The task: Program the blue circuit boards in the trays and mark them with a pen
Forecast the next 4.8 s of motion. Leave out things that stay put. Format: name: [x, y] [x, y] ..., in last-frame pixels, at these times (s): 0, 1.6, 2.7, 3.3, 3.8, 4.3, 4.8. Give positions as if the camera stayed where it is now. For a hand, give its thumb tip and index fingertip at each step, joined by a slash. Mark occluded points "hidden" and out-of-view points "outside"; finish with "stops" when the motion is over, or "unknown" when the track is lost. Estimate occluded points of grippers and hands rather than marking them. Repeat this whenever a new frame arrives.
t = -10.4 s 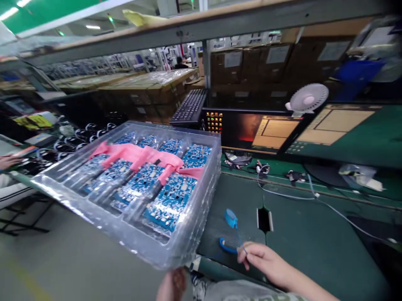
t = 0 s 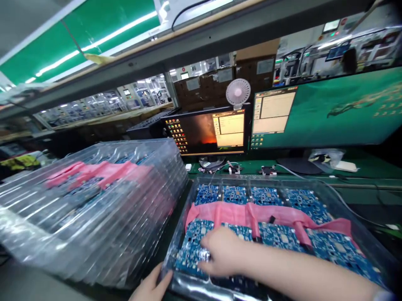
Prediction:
clear plastic tray of blue circuit boards with pink strip: [261, 232] [256, 233] hidden hidden [257, 238] [254, 226] [260, 229]
thin grey programming cable: hidden hidden hidden [200, 181] [198, 182] [206, 190] [211, 194]
right hand: [201, 266]/[209, 250] [212, 274]/[211, 262] unknown

